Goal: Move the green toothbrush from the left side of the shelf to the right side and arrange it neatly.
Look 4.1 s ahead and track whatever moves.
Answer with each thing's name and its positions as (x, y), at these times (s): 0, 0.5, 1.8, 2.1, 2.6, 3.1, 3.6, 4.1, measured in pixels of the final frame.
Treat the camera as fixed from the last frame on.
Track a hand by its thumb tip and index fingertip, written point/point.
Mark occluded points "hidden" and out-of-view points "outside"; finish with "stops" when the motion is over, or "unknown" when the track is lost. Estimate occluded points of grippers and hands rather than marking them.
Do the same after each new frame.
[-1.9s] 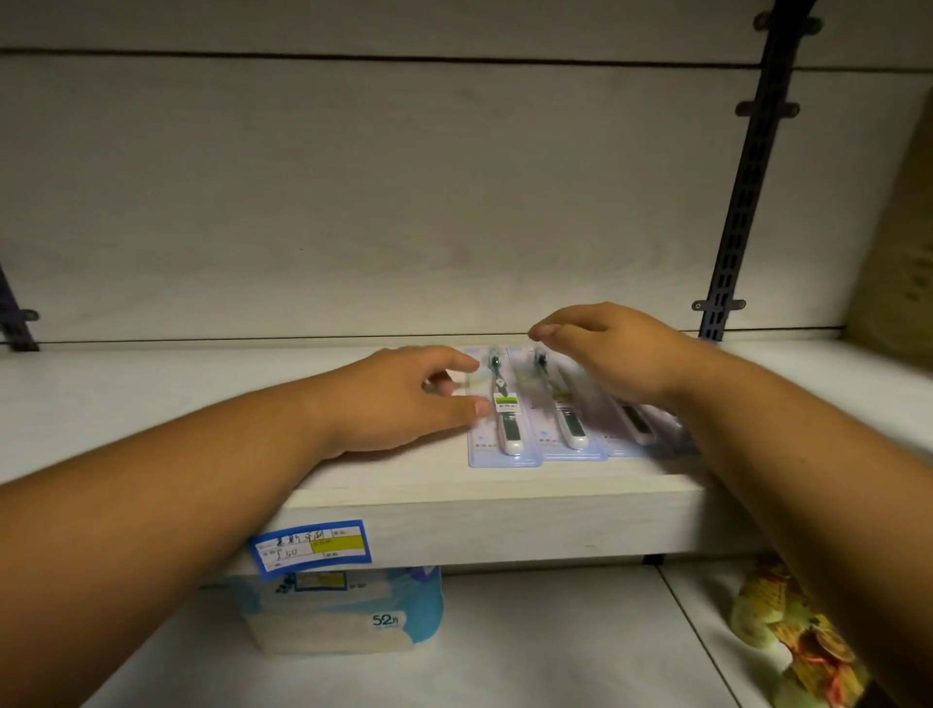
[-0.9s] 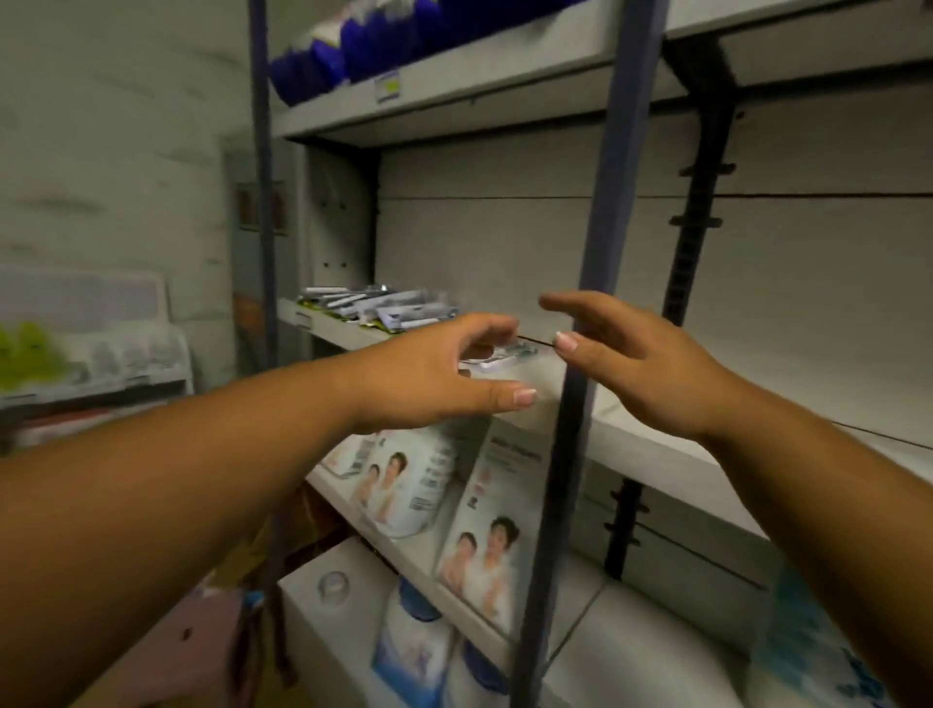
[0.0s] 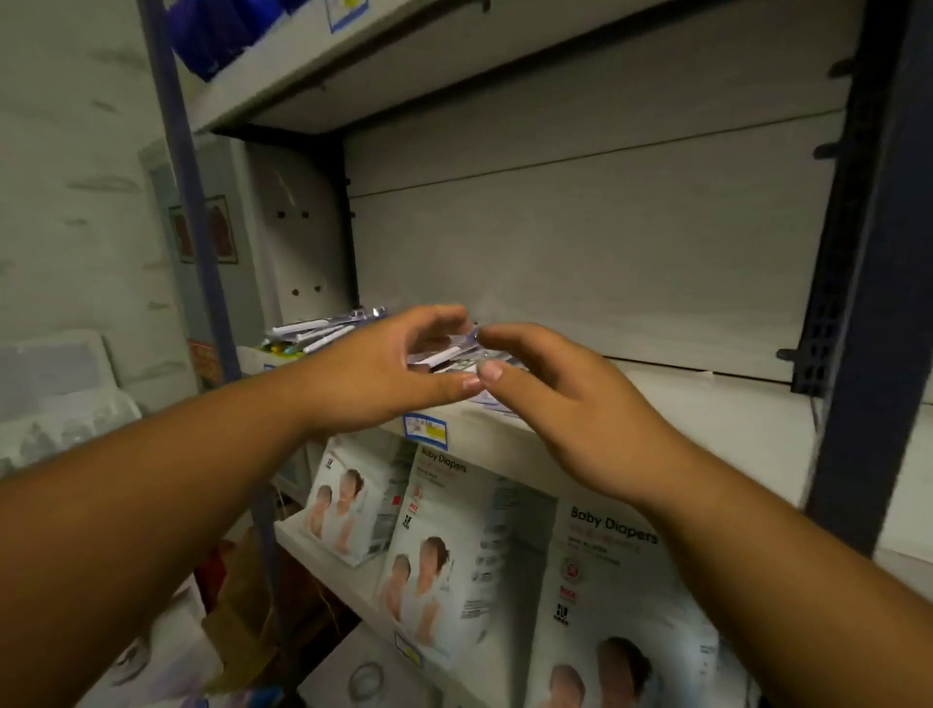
green toothbrush pack: (567, 404) (567, 404) (581, 369) (497, 318) (464, 320) (458, 338) (491, 320) (786, 370)
green toothbrush pack: (544, 396) (544, 396) (544, 396) (544, 396) (537, 379) (573, 387) (530, 282) outside
left hand: (482, 376)/(470, 298) (503, 378)/(518, 312) (520, 342)/(540, 340) (536, 300)/(540, 326) (480, 316)/(492, 318) (474, 328)/(485, 328) (512, 310)/(531, 314) (833, 368)/(890, 385)
right hand: (480, 355)/(470, 316) (531, 303)/(535, 306) (606, 367)/(623, 383) (516, 321)/(544, 342) (538, 389)/(555, 395) (588, 388)/(605, 407) (541, 307)/(575, 314) outside

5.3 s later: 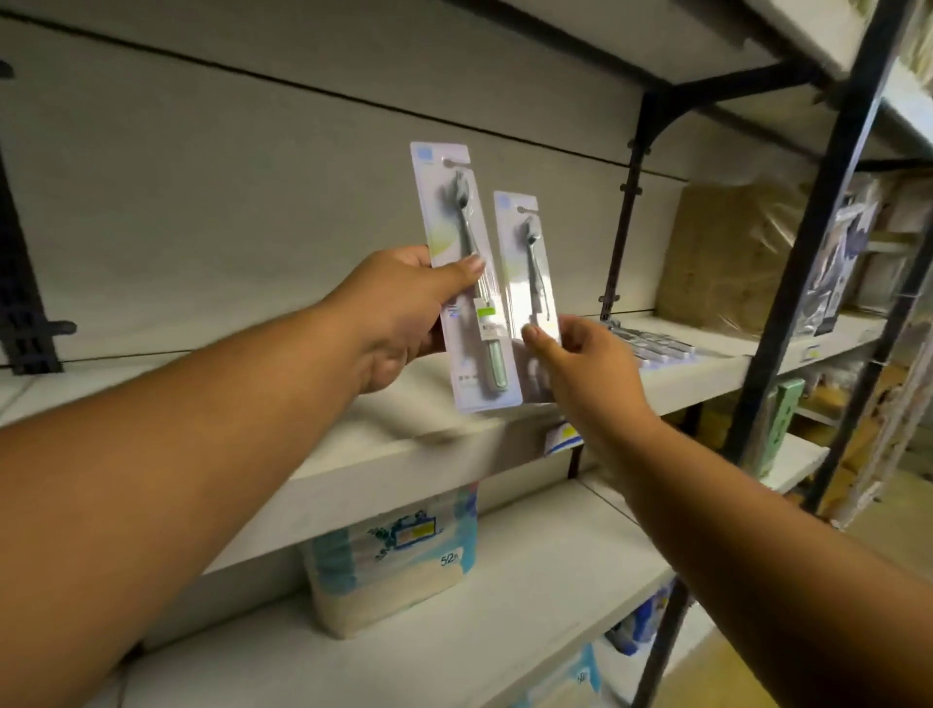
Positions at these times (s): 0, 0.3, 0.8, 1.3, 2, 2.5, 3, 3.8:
green toothbrush pack: (466, 277) (451, 289) (496, 292) (465, 341) (472, 363) (479, 378) (499, 371) (517, 367)
green toothbrush pack: (529, 292) (525, 293) (584, 336) (556, 346) (565, 352) (575, 352) (577, 352) (589, 346)
left hand: (479, 265)/(480, 276) (460, 279)/(459, 283) (503, 271)/(504, 285) (475, 318)/(475, 331) (478, 331)/(466, 312) (479, 350)/(476, 345) (545, 357)/(478, 350) (543, 349)/(489, 333)
right hand: (521, 322)/(524, 332) (519, 309)/(525, 317) (548, 317)/(542, 317) (542, 359)/(526, 340) (559, 378)/(522, 354) (561, 368)/(532, 349) (561, 371)/(530, 348) (571, 351)/(535, 327)

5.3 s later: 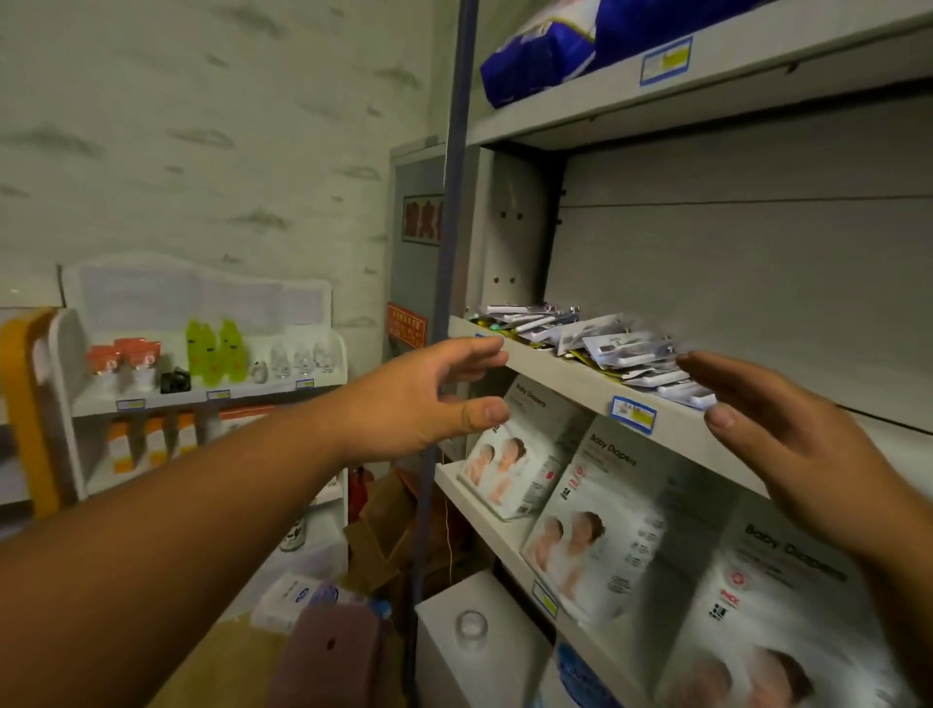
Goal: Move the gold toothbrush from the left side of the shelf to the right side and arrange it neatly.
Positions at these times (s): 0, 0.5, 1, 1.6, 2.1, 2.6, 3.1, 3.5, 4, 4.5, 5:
green toothbrush pack: hidden (700, 385) (700, 385) (690, 370) (707, 382) (719, 363) (742, 326) (776, 306) outside hidden hidden
green toothbrush pack: hidden (723, 395) (723, 395) (736, 392) (758, 396) (764, 388) (764, 346) (793, 327) outside hidden hidden
left hand: (507, 404)/(507, 330) (640, 356)/(647, 310) (707, 390)/(732, 345) (697, 373)/(702, 381) (688, 368)/(722, 376) (690, 366)/(733, 359) (713, 312)/(722, 319) (762, 347)/(778, 326) outside unknown
right hand: (730, 405)/(690, 342) (735, 349)/(716, 324) (760, 351)/(763, 380) (774, 356)/(777, 376) (735, 365)/(747, 393) (741, 378)/(757, 377) (753, 342)/(777, 324) (781, 328)/(819, 288) outside unknown

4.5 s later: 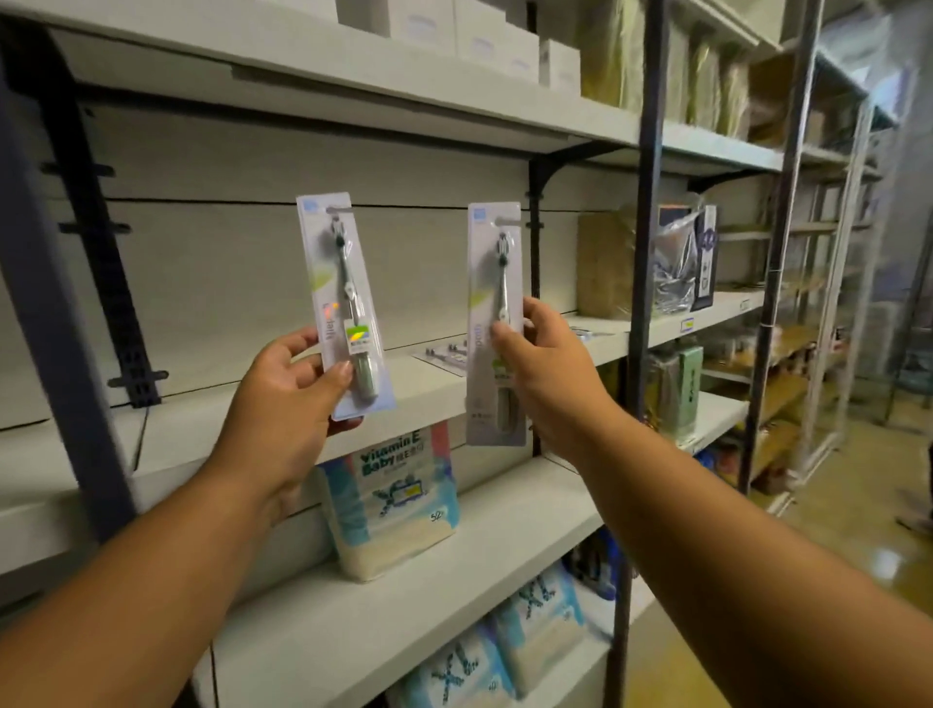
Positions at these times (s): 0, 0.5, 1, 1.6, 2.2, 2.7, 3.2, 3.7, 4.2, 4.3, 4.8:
green toothbrush pack: (345, 307) (332, 281) (340, 308) (373, 318) (373, 327) (382, 340) (397, 365) (400, 369) (413, 368) (415, 366) (421, 365)
green toothbrush pack: (496, 324) (434, 273) (416, 342) (415, 374) (428, 369) stops
left hand: (343, 362)/(327, 333) (336, 315)/(322, 296) (338, 340)/(342, 326) (368, 339)/(364, 328) (366, 343)/(362, 330) (377, 353)/(374, 336) (401, 366)/(387, 357) (400, 373)/(397, 359) (413, 371)/(405, 356) (410, 363)/(399, 348) (319, 359)/(297, 329)
right hand: (497, 320)/(497, 299) (442, 274)/(440, 280) (412, 331)/(418, 316) (406, 354)/(398, 345) (416, 359)/(409, 365) (419, 359)/(407, 363) (424, 332)/(408, 333) (445, 312)/(430, 316) (438, 315)/(425, 321) (437, 316)/(423, 322) (369, 292)/(350, 277)

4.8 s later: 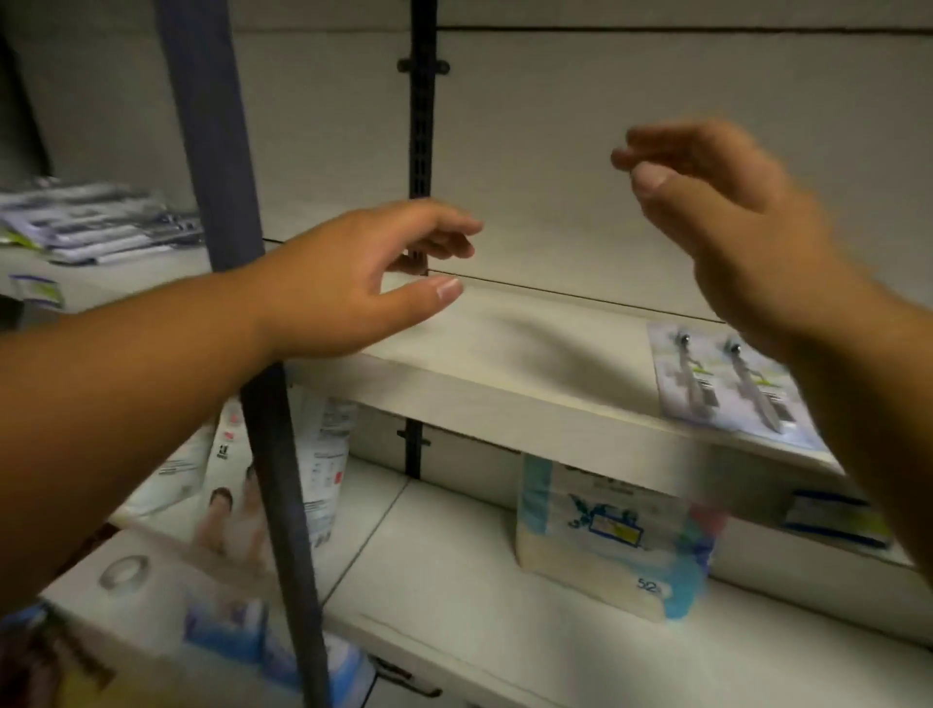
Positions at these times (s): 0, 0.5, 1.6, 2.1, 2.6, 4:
green toothbrush pack: hidden hidden (89, 239) (89, 239) (90, 236) (109, 142)
left hand: (460, 277)/(482, 219) outside (9, 198)/(37, 161) (15, 195)/(50, 203) (44, 232)/(84, 246) (89, 146)/(110, 153)
right hand: (641, 175)/(631, 143) outside/(61, 128) (94, 142)/(134, 168) (160, 204)/(174, 214) (164, 206)/(189, 221) (146, 212)/(175, 207)

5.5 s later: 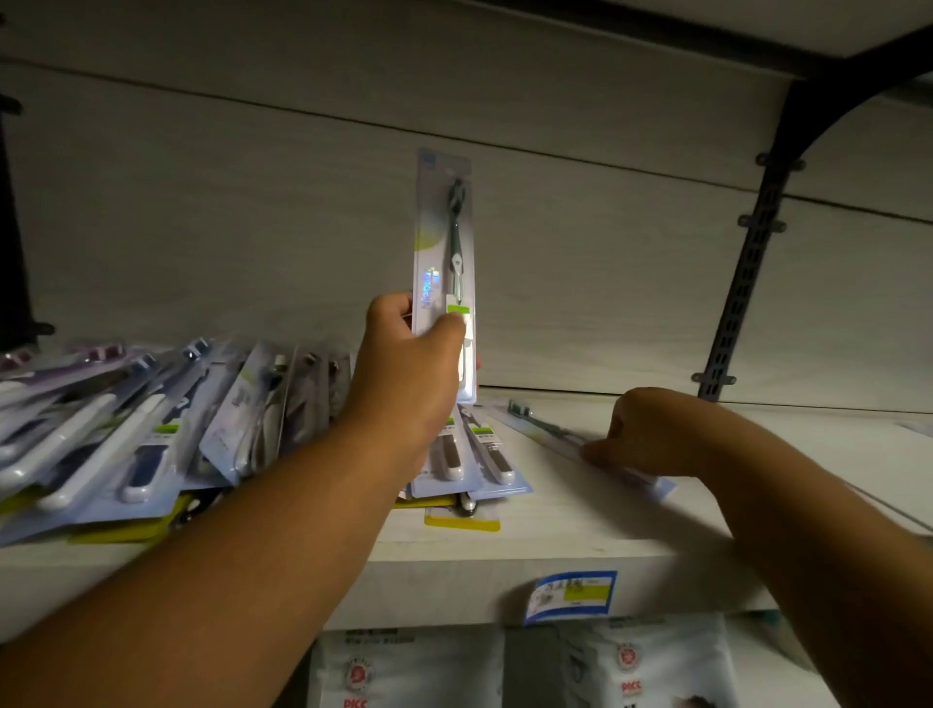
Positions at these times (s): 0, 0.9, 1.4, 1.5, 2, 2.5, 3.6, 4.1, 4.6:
green toothbrush pack: (445, 277) (762, 336) outside outside outside outside outside outside outside
green toothbrush pack: (580, 445) outside outside outside outside outside outside stops
left hand: (460, 306)/(439, 294) (792, 451)/(764, 417) outside outside outside outside outside outside outside
right hand: (577, 446)/(619, 454) (928, 475)/outside outside outside outside outside outside outside outside

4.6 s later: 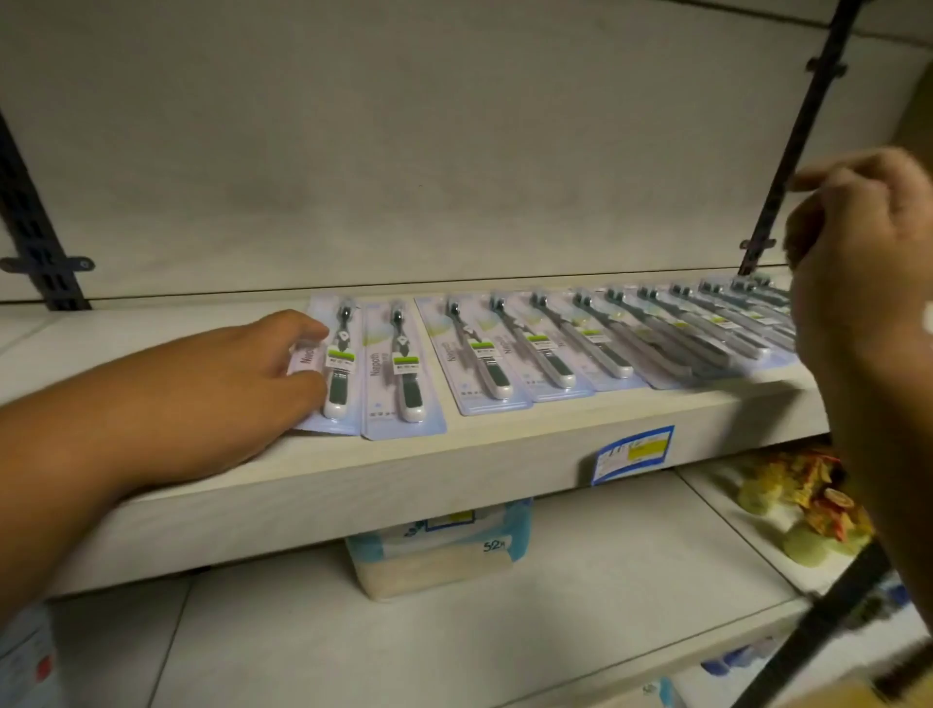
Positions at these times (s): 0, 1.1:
left hand: (322, 370)/(332, 325) (332, 390)/(334, 332)
right hand: (837, 181)/(791, 190) (405, 364)/(382, 319)

